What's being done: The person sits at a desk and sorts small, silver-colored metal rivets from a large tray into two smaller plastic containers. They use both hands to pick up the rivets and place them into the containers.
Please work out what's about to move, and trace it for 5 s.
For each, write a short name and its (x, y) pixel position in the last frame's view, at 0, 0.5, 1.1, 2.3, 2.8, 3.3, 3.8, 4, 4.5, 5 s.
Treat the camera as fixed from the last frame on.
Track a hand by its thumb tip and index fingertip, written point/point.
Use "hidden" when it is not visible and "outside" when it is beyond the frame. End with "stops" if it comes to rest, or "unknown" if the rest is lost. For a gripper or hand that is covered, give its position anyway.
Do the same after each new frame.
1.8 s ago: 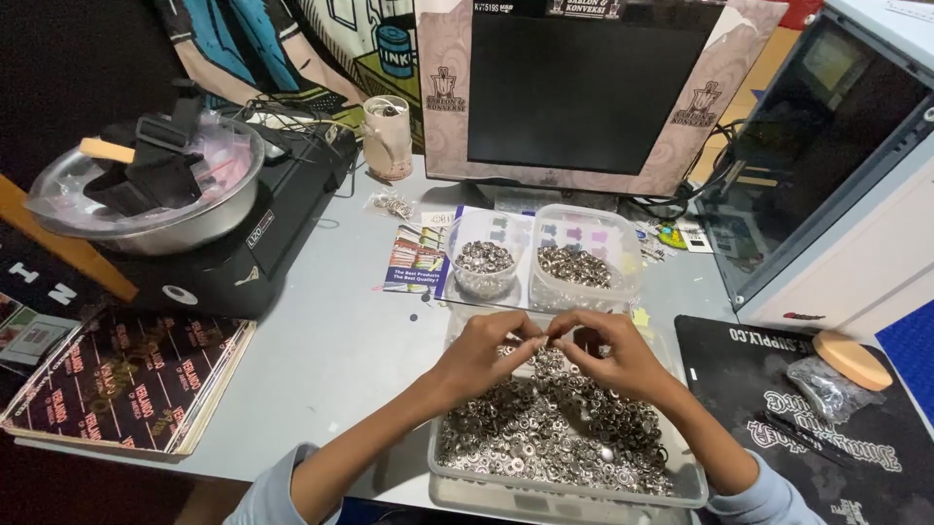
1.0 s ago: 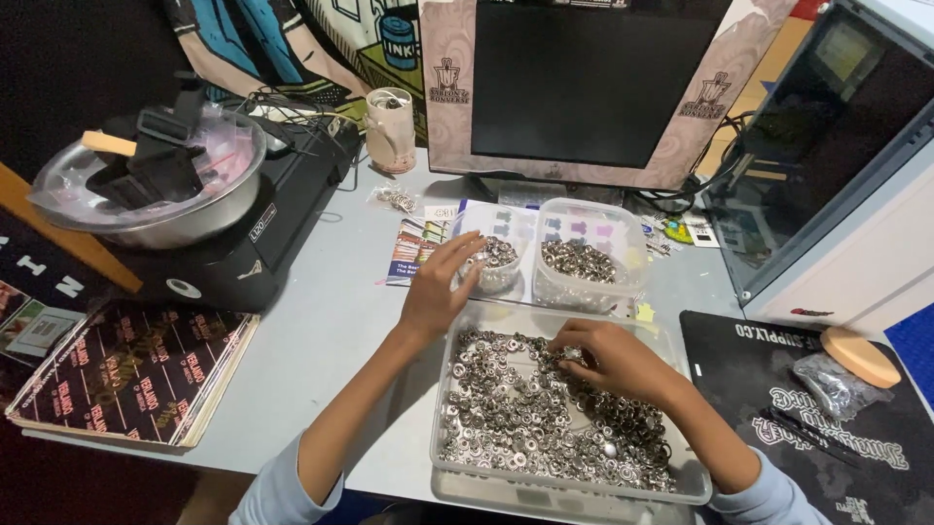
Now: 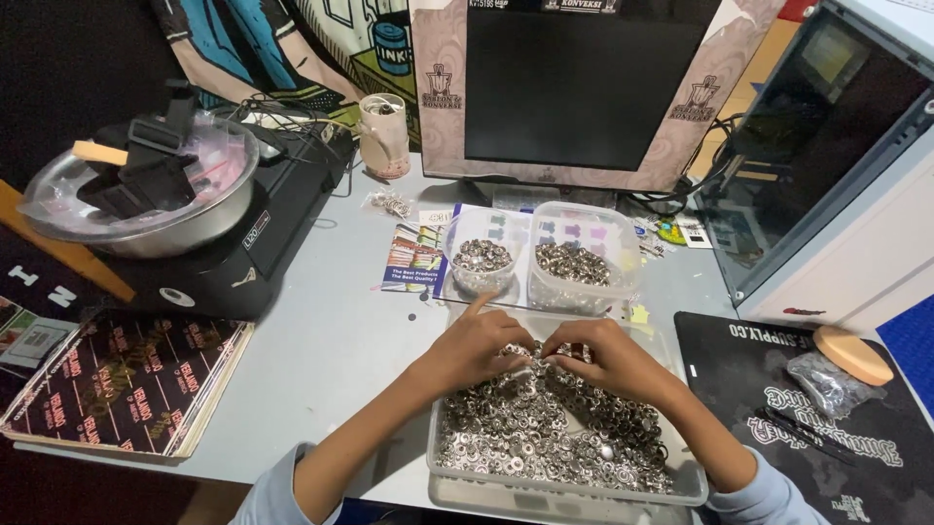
small silver rivet: hidden hidden hidden hidden (542, 370) (548, 348) (536, 335) (513, 304) hidden hidden
left hand: (526, 363)/(530, 348) (529, 369)/(529, 354) (535, 372)/(534, 356) (478, 277)/(485, 247) (520, 328)/(535, 311) (537, 355)/(543, 345) (527, 344)/(538, 335) (504, 313)/(517, 302) (475, 272)/(480, 242) (484, 282)/(488, 270)
right hand: (550, 361)/(537, 354) (551, 358)/(545, 351) (554, 366)/(548, 356) (560, 407)/(549, 395) (548, 376)/(536, 367) (557, 357)/(553, 348) (559, 360)/(551, 352) (561, 367)/(554, 357) (567, 372)/(553, 362) (555, 352)/(546, 346)

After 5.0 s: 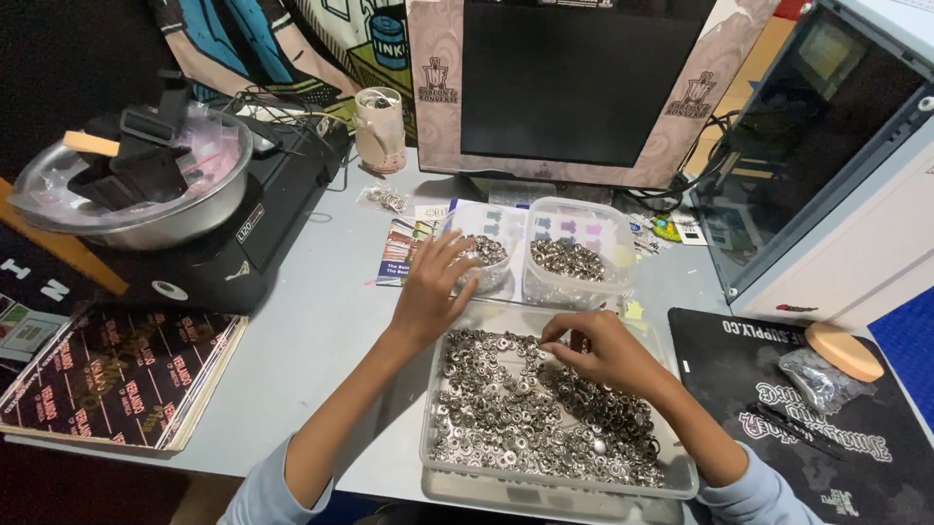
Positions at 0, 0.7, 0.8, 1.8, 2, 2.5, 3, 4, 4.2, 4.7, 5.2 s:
small silver rivet: hidden hidden hidden (583, 362) (587, 326) hidden hidden hidden hidden hidden hidden
small silver rivet: hidden hidden hidden hidden hidden hidden hidden (549, 315) (548, 314) (536, 297) hidden
left hand: (479, 276)/(483, 264) (527, 349)/(527, 341) (524, 341)/(525, 335) (484, 282)/(496, 273) (470, 272)/(484, 244) (499, 293)/(508, 285) (527, 347)/(537, 338) (554, 322)/(554, 300) (546, 319)/(546, 310) (533, 300)/(539, 291) (493, 266)/(480, 221)
right hand: (549, 346)/(540, 341) (543, 348)/(532, 339) (548, 336)/(539, 325) (588, 363)/(576, 353) (593, 332)/(579, 322) (603, 300)/(599, 237) (542, 384)/(535, 368) (552, 321)/(544, 316) (554, 319)/(550, 311) (546, 357)/(534, 345) (551, 369)/(542, 361)

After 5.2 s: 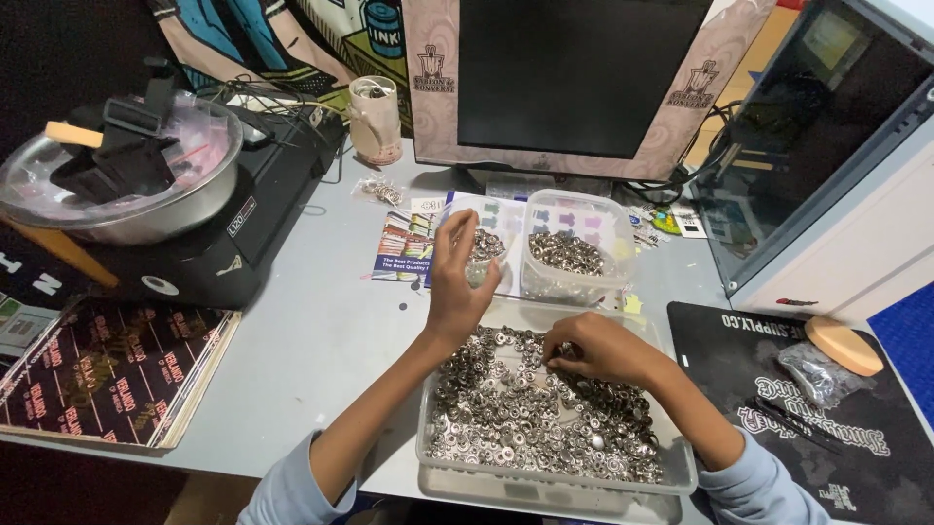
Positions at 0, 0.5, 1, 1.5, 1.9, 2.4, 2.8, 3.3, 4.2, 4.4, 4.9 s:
small silver rivet: (546, 362) (541, 337) (539, 309) (514, 271) hidden hidden hidden hidden hidden hidden hidden
small silver rivet: hidden hidden hidden hidden hidden (547, 309) (550, 317) (526, 281) hidden hidden hidden
small silver rivet: hidden hidden hidden hidden hidden hidden hidden hidden (542, 363) (538, 340) (544, 316)
left hand: (491, 261)/(477, 215) (525, 284)/(532, 268) (536, 310)/(540, 301) (509, 277)/(517, 271) (495, 270)/(506, 253) (542, 312)/(547, 300) (542, 318)/(550, 309) (523, 286)/(525, 277) (509, 273)/(522, 260) (531, 294)/(541, 284) (542, 323)/(543, 309)
right hand: (549, 365)/(540, 357) (547, 337)/(536, 334) (555, 324)/(550, 308) (561, 357)/(552, 349) (563, 354)/(543, 349) (559, 323)/(550, 308) (557, 319)/(547, 310) (550, 348)/(534, 342) (559, 364)/(540, 358) (549, 345)/(534, 336) (550, 318)/(541, 311)

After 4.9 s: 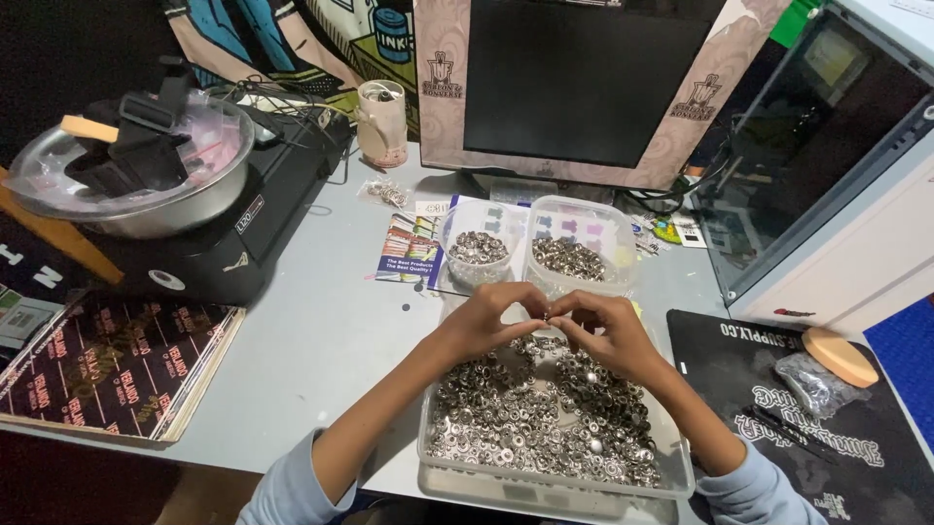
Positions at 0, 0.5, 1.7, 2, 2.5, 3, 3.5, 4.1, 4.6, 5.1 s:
small silver rivet: (547, 319) (514, 264) hidden hidden hidden hidden hidden hidden hidden hidden
small silver rivet: hidden hidden (549, 314) (536, 299) (518, 273) hidden hidden hidden hidden hidden
small silver rivet: hidden hidden hidden hidden hidden (546, 349) (553, 320) (542, 317) (541, 317) (533, 297)
left hand: (546, 327)/(546, 312) (510, 272)/(516, 262) (540, 319)/(545, 316) (530, 302)/(535, 299) (513, 277)/(516, 274) (512, 270)/(519, 253) (542, 327)/(551, 321) (538, 321)/(540, 317) (534, 321)/(537, 318) (529, 305)/(533, 301)
right hand: (554, 321)/(545, 314) (555, 370)/(529, 364) (552, 328)/(546, 319) (551, 351)/(536, 346) (562, 370)/(549, 360) (551, 354)/(543, 346) (552, 328)/(558, 315) (547, 393)/(547, 372) (557, 385)/(546, 372) (545, 373)/(537, 363)

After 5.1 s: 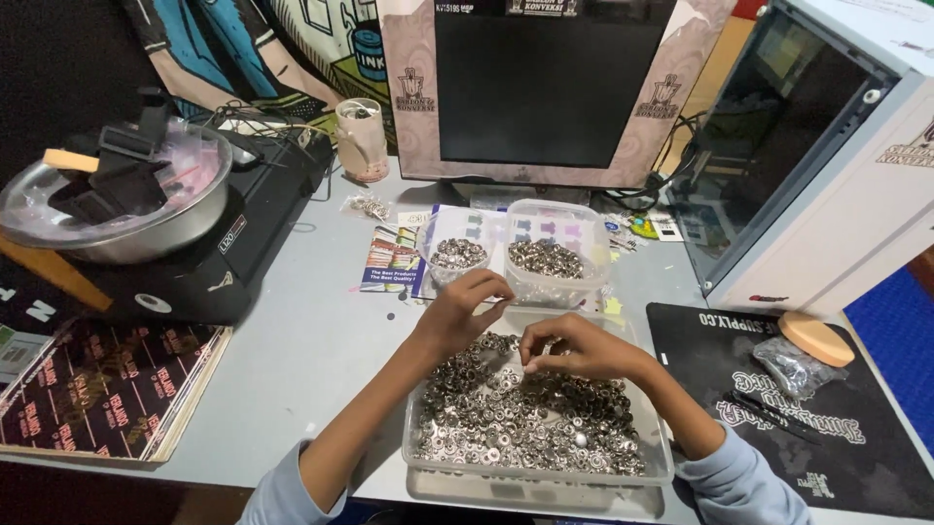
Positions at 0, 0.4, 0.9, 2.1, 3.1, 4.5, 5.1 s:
small silver rivet: (509, 298) (473, 254) hidden hidden hidden hidden hidden
small silver rivet: (525, 367) (528, 362) (536, 337) (530, 320) hidden hidden hidden
left hand: (507, 305)/(510, 301) (458, 276)/(474, 261) (460, 275)/(474, 248) (525, 322)/(524, 319) (487, 284)/(497, 279) (510, 310)/(517, 306) (459, 268)/(467, 241)
right hand: (522, 369)/(515, 361) (526, 362)/(522, 358) (532, 338)/(530, 331) (534, 328)/(539, 305) (548, 362)/(538, 357) (530, 336)/(524, 330) (539, 372)/(526, 368)

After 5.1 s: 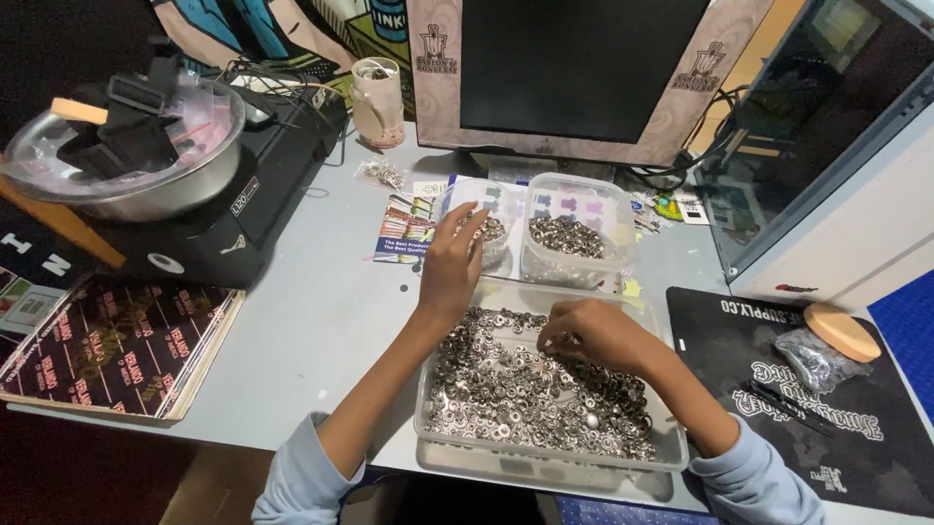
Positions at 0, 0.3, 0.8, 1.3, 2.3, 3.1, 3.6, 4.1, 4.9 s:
small silver rivet: hidden (542, 355) (541, 314) (531, 280) hidden hidden hidden hidden hidden
left hand: (477, 240)/(487, 213) (503, 250)/(517, 241) (546, 318)/(550, 296) (528, 289)/(537, 276) (539, 307)/(556, 287) (541, 310)/(544, 303) (537, 303)/(545, 299) (537, 297)/(533, 293) (538, 294)/(545, 272)
right hand: (554, 351)/(540, 346) (554, 358)/(542, 355) (545, 316)/(540, 310) (565, 320)/(553, 310) (549, 312)/(548, 304) (554, 308)/(551, 303) stops

